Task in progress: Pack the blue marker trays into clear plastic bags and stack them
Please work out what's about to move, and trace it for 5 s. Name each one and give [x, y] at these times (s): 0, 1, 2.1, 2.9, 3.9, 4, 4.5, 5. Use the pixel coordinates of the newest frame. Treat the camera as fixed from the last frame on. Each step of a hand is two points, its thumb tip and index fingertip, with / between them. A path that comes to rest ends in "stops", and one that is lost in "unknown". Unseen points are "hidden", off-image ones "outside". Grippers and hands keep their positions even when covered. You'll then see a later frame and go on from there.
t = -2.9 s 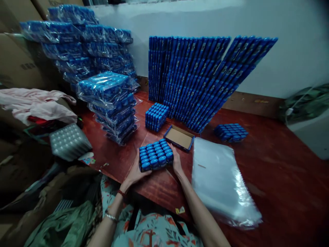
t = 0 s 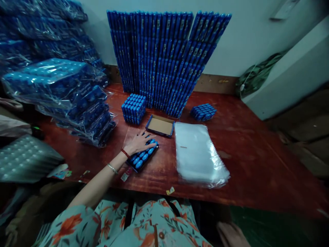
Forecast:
filled tray of blue markers: [143, 155] [141, 171] [138, 172] [138, 172] [138, 172] [138, 172] [146, 189] [146, 186]
clear plastic bag: [196, 152] [198, 151] [200, 152] [195, 153] [133, 134] [134, 137] [140, 146] [139, 141]
left hand: [155, 144]/[156, 137] [147, 152]/[139, 145] [181, 172]/[193, 161] [161, 153]/[165, 151] [119, 150]/[118, 149] [123, 153]/[124, 154] [129, 168]/[129, 167] [132, 166]/[130, 166]

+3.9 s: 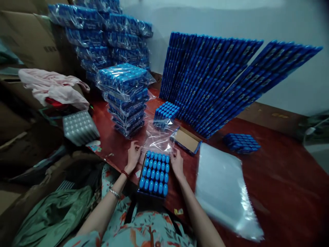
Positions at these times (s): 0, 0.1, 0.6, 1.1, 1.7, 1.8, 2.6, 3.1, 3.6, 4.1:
filled tray of blue markers: [155, 174] [155, 174] [157, 194] [157, 191] [160, 189] [160, 189] [154, 190] [162, 173] [169, 164] [165, 163]
clear plastic bag: [158, 137] [158, 140] [164, 150] [167, 146] [169, 150] [169, 149] [160, 176] [176, 180] [173, 157] [165, 154]
left hand: [142, 147]/[141, 145] [145, 150]/[145, 152] [146, 167]/[146, 166] [149, 166]/[146, 165] [150, 164]/[148, 161] [151, 162]/[149, 160] [130, 216]/[130, 216] [141, 189]/[142, 188] [154, 139]/[155, 139] [151, 135]/[156, 136]
right hand: [170, 152]/[171, 148] [170, 154]/[167, 152] [176, 168]/[171, 165] [176, 170]/[174, 162] [176, 172]/[178, 166] [175, 169]/[175, 166] [178, 227]/[175, 220] [185, 195]/[184, 199] [200, 144]/[197, 147] [199, 140]/[209, 133]

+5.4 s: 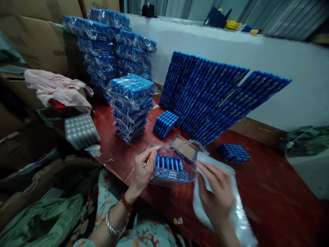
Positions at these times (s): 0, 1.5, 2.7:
clear plastic bag: [173, 163] [166, 165] [167, 166]
left hand: [157, 149]/[163, 147] [150, 147]/[155, 149] [156, 193]/[162, 198]
right hand: [200, 172]/[198, 163] [196, 201]/[190, 186] [192, 163]/[188, 171]

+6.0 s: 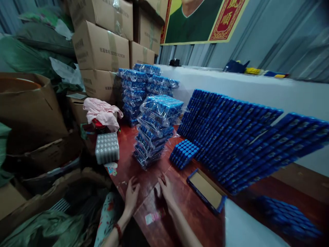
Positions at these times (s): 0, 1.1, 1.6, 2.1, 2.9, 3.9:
shallow blue cardboard tray: [206, 190] [203, 192] [211, 209] [211, 209] [209, 238] [192, 232]
block of blue markers: [185, 151] [190, 148] [188, 152] [205, 189] [208, 229] [192, 225]
left hand: [139, 180]/[137, 174] [190, 163]/[174, 145] [185, 165]/[171, 148] [202, 215]/[179, 181] [190, 219]/[187, 220] [188, 194]/[187, 181]

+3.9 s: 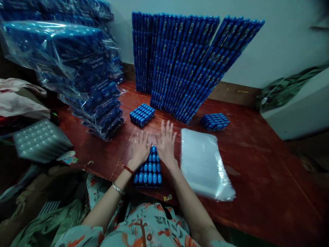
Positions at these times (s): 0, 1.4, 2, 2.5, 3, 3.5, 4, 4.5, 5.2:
shallow blue cardboard tray: [148, 170] [147, 171] [147, 171] [147, 171] [147, 171] [146, 184] [148, 194] [148, 189] [150, 189]
block of blue markers: [148, 165] [147, 167] [147, 167] [147, 167] [147, 167] [147, 181] [148, 192] [149, 186] [150, 187]
clear plastic bag: [204, 162] [202, 162] [196, 159] [175, 154] [148, 121] [148, 145] [144, 148] [145, 149] [146, 169]
left hand: [149, 143]/[148, 134] [155, 147]/[153, 136] [181, 157]/[183, 162] [159, 152]/[165, 150] [118, 125]/[120, 129] [136, 155]/[139, 160] [133, 167]/[135, 168] [132, 170]/[130, 169] [129, 206]/[136, 205]
right hand: [156, 137]/[160, 124] [198, 158]/[196, 163] [188, 166]/[186, 158] [188, 155]/[184, 154] [170, 128]/[170, 128] [159, 155]/[156, 156] [160, 159]/[159, 159] [162, 166]/[161, 164] [170, 206]/[164, 206]

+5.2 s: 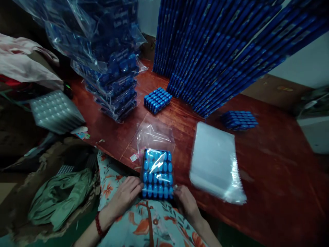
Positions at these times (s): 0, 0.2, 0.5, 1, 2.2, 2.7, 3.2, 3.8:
shallow blue cardboard tray: [157, 176] [155, 178] [155, 172] [155, 153] [151, 145] [150, 146] [152, 139] [156, 142]
block of blue markers: [157, 174] [155, 175] [155, 170] [155, 145] [149, 130] [149, 132] [152, 131] [155, 135]
clear plastic bag: [156, 158] [154, 170] [154, 166] [156, 147] [145, 133] [146, 136] [150, 136] [159, 140]
left hand: [137, 189]/[144, 188] [135, 205]/[137, 205] [134, 191]/[139, 190] [137, 137]/[129, 145] [136, 106]/[143, 108] [123, 105]/[133, 108] [149, 146]/[158, 149] [149, 165]/[158, 166]

